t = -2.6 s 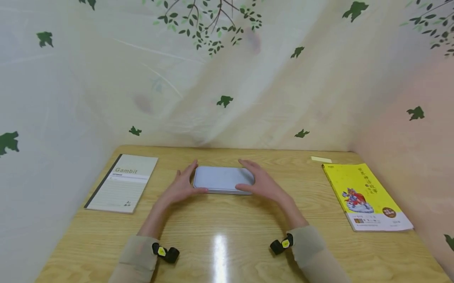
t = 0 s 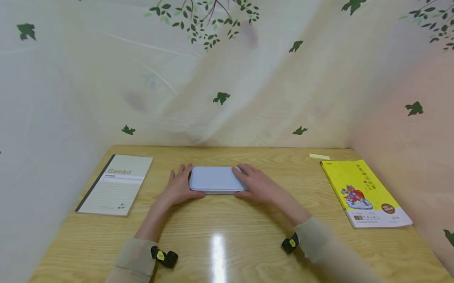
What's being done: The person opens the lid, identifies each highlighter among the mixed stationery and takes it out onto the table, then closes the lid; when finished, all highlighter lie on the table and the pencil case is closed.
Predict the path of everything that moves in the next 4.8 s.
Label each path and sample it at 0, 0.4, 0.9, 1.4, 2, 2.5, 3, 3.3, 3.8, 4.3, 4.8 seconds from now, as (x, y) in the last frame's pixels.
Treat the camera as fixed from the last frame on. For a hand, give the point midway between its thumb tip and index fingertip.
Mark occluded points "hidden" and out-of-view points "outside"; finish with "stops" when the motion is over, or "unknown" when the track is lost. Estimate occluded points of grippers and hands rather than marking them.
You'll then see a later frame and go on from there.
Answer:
light blue pencil case: (219, 180) (218, 180) (218, 180) (219, 180) (219, 179) (219, 179) (220, 179) (220, 179) (221, 179) (222, 176) (223, 171)
right hand: (234, 181) (234, 182) (234, 182) (235, 182) (235, 181) (235, 181) (236, 180) (235, 179) (234, 174) (237, 160) (242, 150)

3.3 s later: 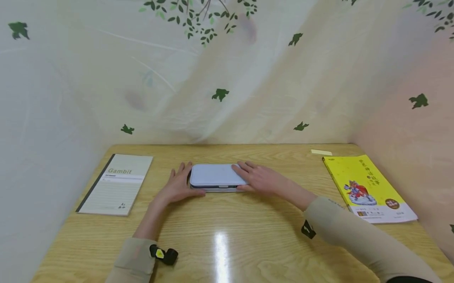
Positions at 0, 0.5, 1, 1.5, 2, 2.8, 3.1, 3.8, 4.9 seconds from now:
light blue pencil case: (221, 178) (221, 177) (222, 175) (223, 169) stops
right hand: (236, 177) (235, 172) (238, 158) (243, 148) (247, 146) (249, 148) (250, 149) (243, 155) (232, 172)

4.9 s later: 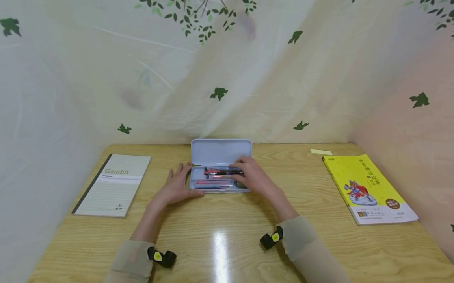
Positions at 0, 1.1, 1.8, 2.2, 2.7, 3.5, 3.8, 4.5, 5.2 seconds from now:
blue highlighter: hidden (225, 169) (226, 170) (224, 170) (234, 168) (273, 163) (278, 164) (277, 168) (277, 170)
right hand: (230, 172) (231, 173) (231, 173) (232, 173) (241, 169) (280, 164) (284, 165) (284, 168) (284, 170)

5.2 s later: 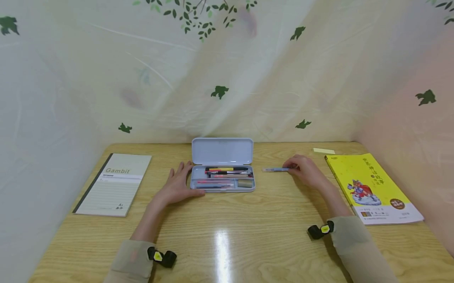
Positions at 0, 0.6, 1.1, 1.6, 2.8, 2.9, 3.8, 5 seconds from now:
right hand: (286, 169) (286, 169) (280, 159) (250, 159) (235, 175) stops

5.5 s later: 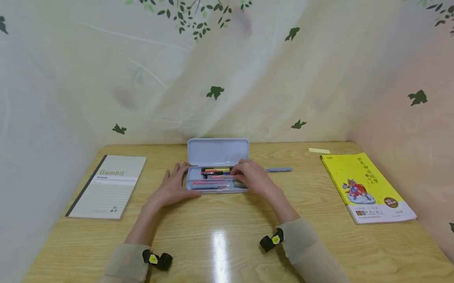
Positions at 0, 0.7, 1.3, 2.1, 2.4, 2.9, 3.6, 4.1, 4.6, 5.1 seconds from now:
orange highlighter: (221, 177) (225, 175) (262, 174) (277, 176) stops
right hand: (233, 176) (236, 175) (269, 174) (286, 176) stops

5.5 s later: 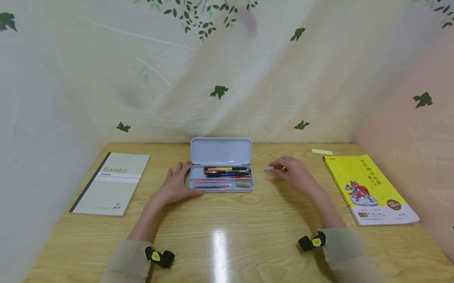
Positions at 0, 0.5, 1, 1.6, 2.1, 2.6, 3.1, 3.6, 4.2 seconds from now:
blue highlighter: (214, 186) (214, 186) (214, 186) (214, 186) (212, 186) (212, 186) (212, 185) (219, 180) (259, 180)
right hand: (271, 169) (234, 172) (218, 182) (220, 186) (220, 186) (220, 186) (220, 185) (231, 180) (271, 181)

